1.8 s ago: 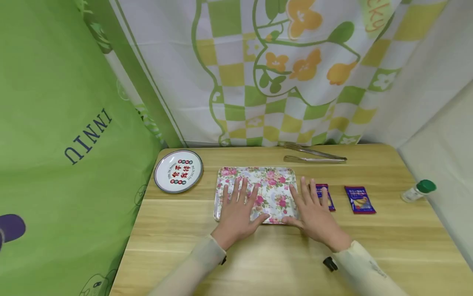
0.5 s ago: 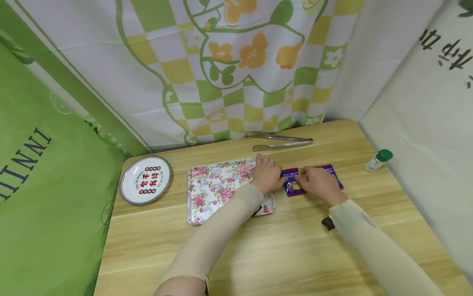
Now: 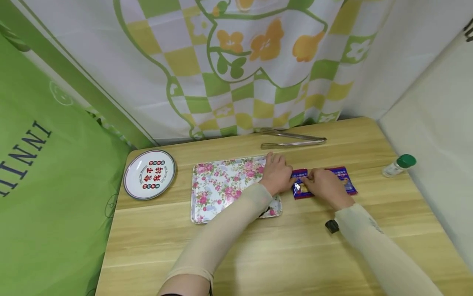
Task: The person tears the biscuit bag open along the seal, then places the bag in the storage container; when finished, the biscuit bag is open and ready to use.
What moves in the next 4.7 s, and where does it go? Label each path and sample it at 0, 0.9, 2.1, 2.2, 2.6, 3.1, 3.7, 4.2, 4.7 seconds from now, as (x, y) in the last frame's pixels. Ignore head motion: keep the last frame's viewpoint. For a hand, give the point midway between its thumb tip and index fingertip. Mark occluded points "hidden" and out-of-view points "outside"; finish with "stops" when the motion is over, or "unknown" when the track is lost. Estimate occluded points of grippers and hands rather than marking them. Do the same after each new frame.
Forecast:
blue biscuit packet with red edges: (302, 183) (266, 184) (241, 199) (241, 201) (246, 208) (246, 205) (248, 204) (248, 202) (245, 209)
left hand: (295, 176) (266, 171) (248, 191) (249, 192) (251, 198) (249, 194) (247, 191) (245, 191) (250, 198)
right hand: (309, 182) (274, 180) (255, 192) (255, 193) (258, 199) (257, 196) (253, 192) (251, 190) (256, 199)

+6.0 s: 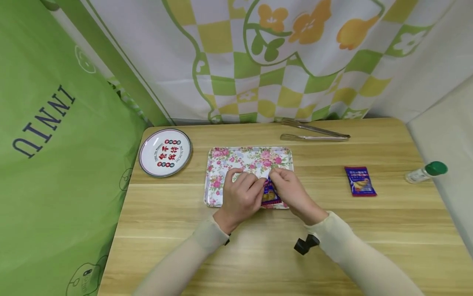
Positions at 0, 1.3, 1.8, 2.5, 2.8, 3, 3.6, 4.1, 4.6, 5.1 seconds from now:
left hand: (265, 181) (267, 182) (269, 194) (264, 196) (262, 196) (261, 196) (258, 194) (263, 193) (315, 182) (354, 171)
right hand: (275, 178) (277, 176) (272, 182) (267, 183) (264, 183) (262, 183) (286, 171) (361, 168) (372, 178) (375, 178)

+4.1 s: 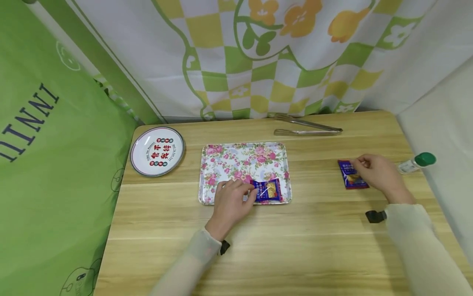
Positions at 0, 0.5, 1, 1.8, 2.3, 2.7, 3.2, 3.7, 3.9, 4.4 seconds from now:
blue biscuit packet with red edges: (353, 174) (354, 173) (359, 171) (349, 166) (300, 164) (265, 179) (253, 186) (251, 194) (253, 192) (257, 187)
left hand: (258, 190) (309, 177) (347, 165) (341, 151) (299, 153) (267, 171) (257, 180) (258, 183) (259, 180) (257, 175)
right hand: (353, 162) (365, 171) (367, 171) (356, 168) (310, 167) (279, 171) (267, 180) (265, 183) (266, 182) (265, 177)

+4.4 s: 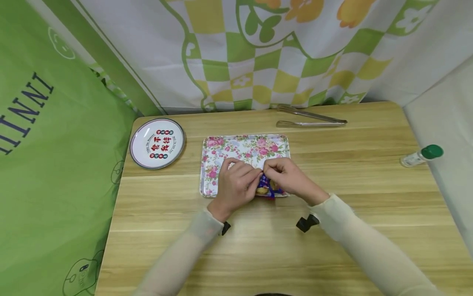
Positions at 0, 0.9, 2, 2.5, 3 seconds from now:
blue biscuit packet with red edges: (265, 185) (271, 180) (269, 167) (265, 159) (266, 162)
left hand: (264, 172) (265, 173) (263, 168) (260, 158) (255, 165)
right hand: (271, 173) (274, 166) (274, 157) (265, 148) (260, 151)

